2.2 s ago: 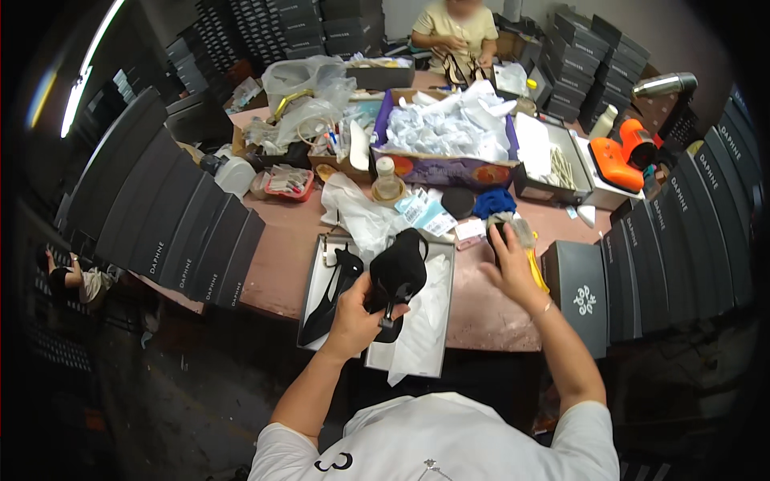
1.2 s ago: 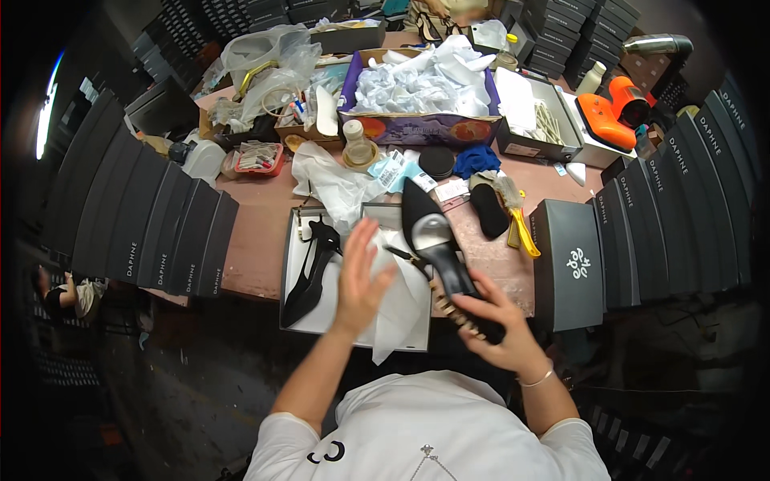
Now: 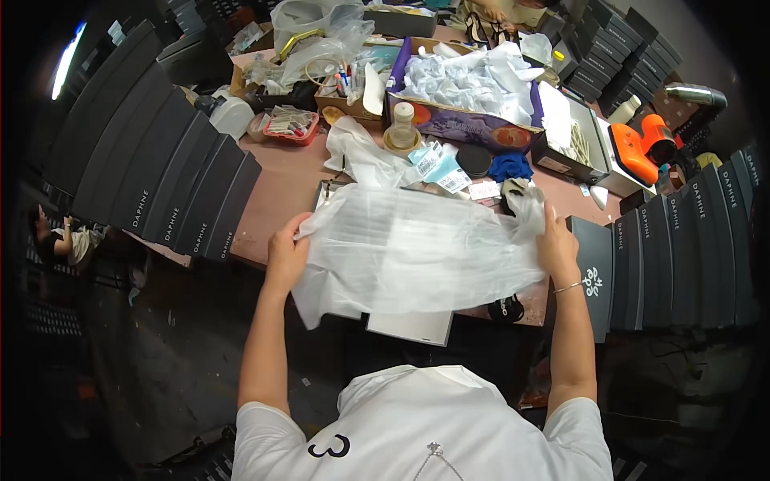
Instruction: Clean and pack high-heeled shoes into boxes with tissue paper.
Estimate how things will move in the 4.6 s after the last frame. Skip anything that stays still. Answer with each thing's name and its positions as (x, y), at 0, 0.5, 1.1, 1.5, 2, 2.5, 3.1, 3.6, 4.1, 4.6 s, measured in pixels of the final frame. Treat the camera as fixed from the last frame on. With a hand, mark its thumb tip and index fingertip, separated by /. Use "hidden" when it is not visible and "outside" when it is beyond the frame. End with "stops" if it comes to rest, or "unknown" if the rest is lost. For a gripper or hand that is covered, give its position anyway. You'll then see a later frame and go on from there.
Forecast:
black high-heeled shoe: (505, 308) (505, 308) (505, 308) (505, 308) (505, 308) (505, 308) (505, 308) (564, 315) (507, 298) (531, 307)
gray shoebox base: (411, 319) (411, 319) (410, 252) (418, 260) (420, 266) stops
white shoe dust bag: (365, 156) (365, 156) (365, 156) (365, 156) (365, 156) (378, 166) (409, 227) (434, 219) (432, 228) (472, 207)
left hand: (310, 240)/(313, 219) (329, 222)/(325, 202) (362, 253)/(353, 252) (367, 267)/(372, 258) (405, 286)/(390, 252) (440, 302)/(421, 263) (359, 251)/(373, 230) (426, 210)/(426, 198) (449, 227)/(447, 215) (477, 298)/(500, 285)
right hand: (540, 238)/(547, 205) (397, 316)/(398, 258) (433, 309)/(461, 253) (453, 291)/(460, 253) (450, 251)/(456, 217) (389, 155)/(385, 147) (506, 317)/(519, 262) (588, 346)/(551, 322) (547, 300)/(520, 290) (513, 296)/(509, 267)

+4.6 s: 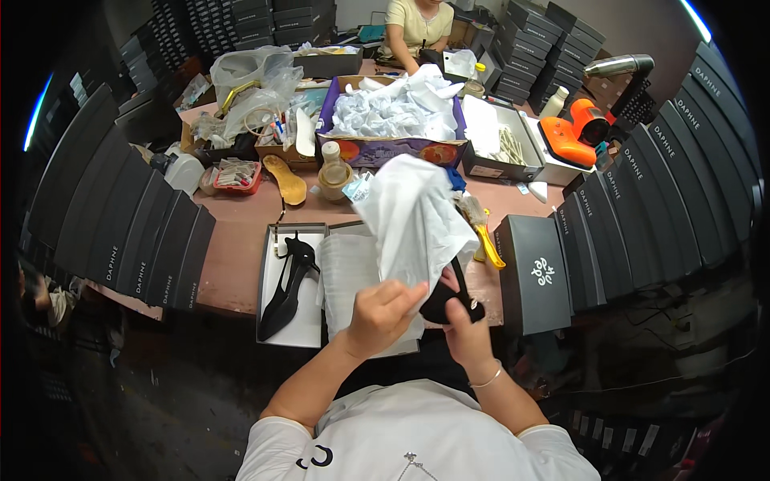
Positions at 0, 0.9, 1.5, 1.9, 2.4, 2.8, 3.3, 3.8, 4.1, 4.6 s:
white shoe dust bag: (415, 226) (449, 269) (441, 271) stops
white shoe dust bag: hidden hidden (491, 124) (498, 129) (434, 197) (366, 285) (338, 278) (304, 306) (303, 310) (308, 331)
left hand: (417, 305)/(433, 288) (400, 301)/(400, 286) (399, 317)/(390, 302) (399, 312)/(392, 298) (380, 255)/(411, 251) (308, 302)/(315, 305) (293, 306)/(275, 302) (307, 341)/(313, 345) (300, 339)/(310, 342) (312, 368)/(306, 365)
right hand: (452, 297)/(445, 271) (436, 316)/(433, 304) (494, 153)/(496, 152) (506, 146)/(515, 145) (445, 243)/(449, 234) (401, 313)/(405, 289) (404, 271)/(404, 272) (316, 352)/(322, 354) (319, 354)/(322, 353) (325, 337)/(326, 335)

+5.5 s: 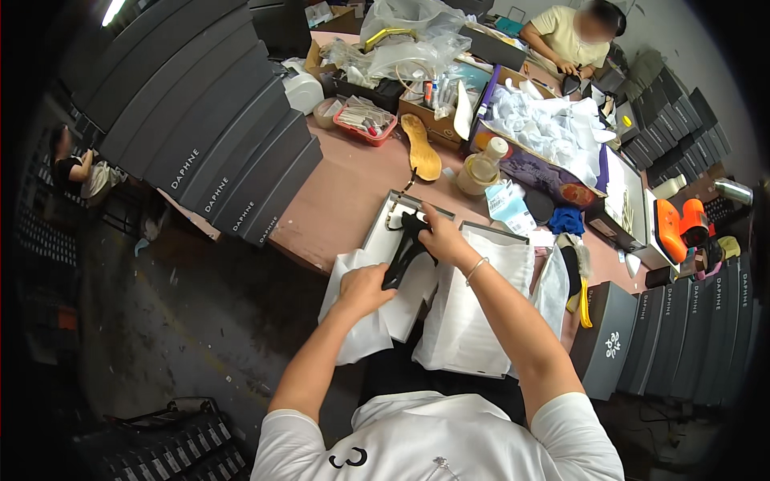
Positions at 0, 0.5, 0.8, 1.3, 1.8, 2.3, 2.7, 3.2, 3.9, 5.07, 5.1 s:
black high-heeled shoe: (404, 250) (432, 288) (428, 334) (409, 323) (429, 303) (468, 324) (515, 300) (533, 302) (539, 311) (482, 288) (482, 290)
white shoe dust bag: (355, 310) (405, 345) (466, 381) (445, 387) (415, 376) (417, 380) (367, 289) (437, 256) (439, 255) (444, 281) (444, 281)
black cleaning pad: (571, 269) (571, 269) (571, 269) (571, 269) (571, 269) (571, 269) (571, 269) (571, 269) (571, 269) (520, 295) (508, 308)
left hand: (395, 295)/(384, 272) (425, 369)/(410, 342) (456, 358)/(442, 314) (438, 343)/(433, 315) (411, 303)/(438, 312) (407, 335)/(425, 317) (357, 232)/(364, 193) (426, 171)/(424, 161) (460, 293)/(458, 273) (471, 275)/(507, 312) (472, 278)/(505, 314)
right hand: (416, 234)/(424, 201) (498, 312)/(515, 256) (476, 363)/(489, 290) (481, 380)/(483, 304) (457, 404)/(444, 341) (516, 359)/(485, 327) (568, 326)/(542, 309) (582, 335)/(562, 316) (590, 349)/(577, 333) (549, 298)/(553, 278) (536, 305)/(538, 286)

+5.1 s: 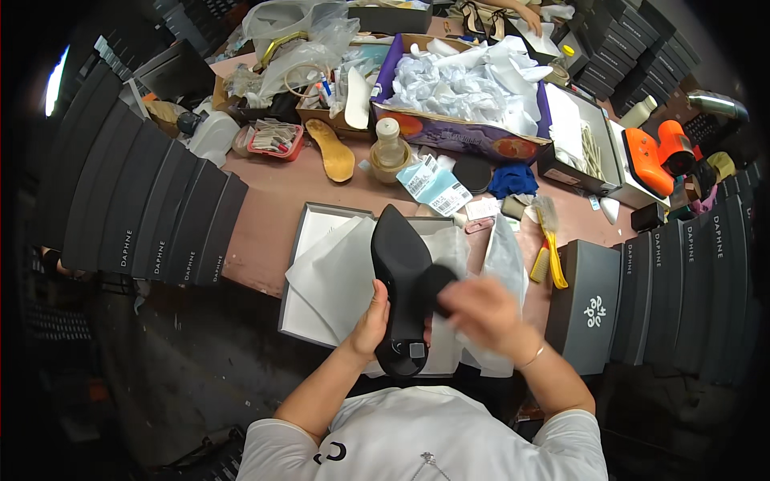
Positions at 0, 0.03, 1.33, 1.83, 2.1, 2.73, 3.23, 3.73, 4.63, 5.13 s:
black high-heeled shoe: (402, 286) (404, 287) (395, 309) (415, 308) (407, 306) (393, 299) (405, 305) (489, 320) (481, 364) (472, 367)
white shoe dust bag: (340, 277) (340, 277) (340, 277) (340, 277) (340, 277) (340, 277) (340, 277) (340, 277) (360, 307) (351, 297)
black cleaning pad: (438, 289) (423, 308) (530, 223) stops
left hand: (373, 280)/(429, 309) (374, 283)/(429, 311) (358, 292)/(409, 267) (412, 317)/(409, 286) (408, 320)/(391, 279) (388, 329)/(381, 287) (398, 346)/(390, 302) (443, 362)/(433, 317) (372, 330)/(365, 317) (347, 320)/(345, 313)
right hand: (476, 285)/(472, 263) (458, 298)/(452, 278) (423, 390)/(436, 346) (443, 389)/(439, 366) (432, 386)/(448, 376) (444, 371)/(426, 380) (425, 354)/(429, 336) (520, 381)/(520, 341) (541, 412)/(518, 390) (550, 410)/(515, 396)

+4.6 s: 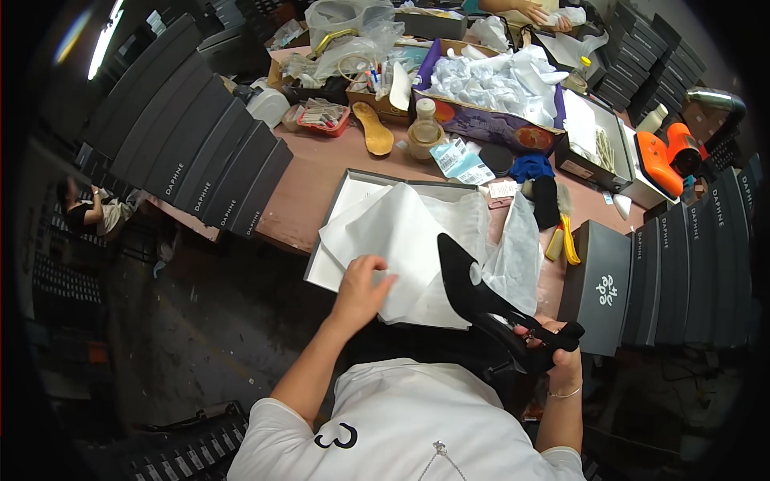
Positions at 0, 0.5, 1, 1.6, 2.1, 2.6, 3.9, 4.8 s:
black high-heeled shoe: (496, 307) (487, 307) (409, 265) (449, 287) hidden hidden hidden hidden
white tissue paper sheet: (457, 234) (457, 234) (457, 234) (457, 234) (457, 234) (457, 234) (431, 242) (438, 259)
white shoe dust bag: (517, 259) (517, 259) (517, 259) (517, 259) (517, 259) (517, 259) (517, 259) (535, 268)
white shoe dust bag: (387, 247) (378, 238) (340, 260) (344, 233) (395, 254) (367, 251) hidden hidden
left hand: (394, 278)/(389, 266) (372, 266)/(372, 260) (329, 258)/(328, 248) (405, 272)/(413, 257) (457, 314)/(476, 300) (339, 280)/(360, 267) (391, 309)/(387, 301) (423, 280)/(424, 258)
right hand: (555, 357)/(531, 342) (564, 350)/(529, 345) (457, 251)/(417, 257) (461, 282)/(442, 267) (466, 269)/(449, 252) (358, 306)/(356, 267) (418, 301)/(416, 267) (544, 246)/(544, 243)

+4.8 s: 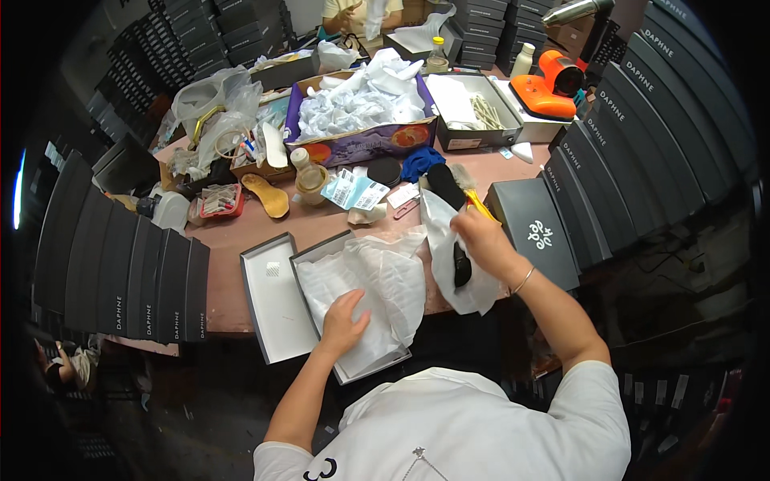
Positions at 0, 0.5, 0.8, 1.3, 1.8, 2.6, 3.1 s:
gray shoebox lid: (278, 298) (278, 298) (278, 298) (278, 298) (278, 298) (265, 298) (253, 294)
white tissue paper sheet: (367, 289) (357, 269) (357, 269) (357, 269) (308, 292) (300, 302) (323, 296)
white shoe dust bag: (457, 255) (381, 268) (305, 333) (347, 296) (334, 288) hidden hidden
left hand: (368, 310)/(359, 291) (365, 314)/(397, 292) (295, 354)/(270, 315) (363, 300)/(322, 284) (393, 311)/(373, 289) (319, 328)/(312, 325) (303, 326)/(298, 325)
right hand: (459, 230)/(457, 228) (352, 389)/(339, 389) (395, 339)/(364, 317) (385, 331)/(388, 311) (397, 339)/(389, 336) (332, 318)/(320, 280) (337, 322)/(323, 300)

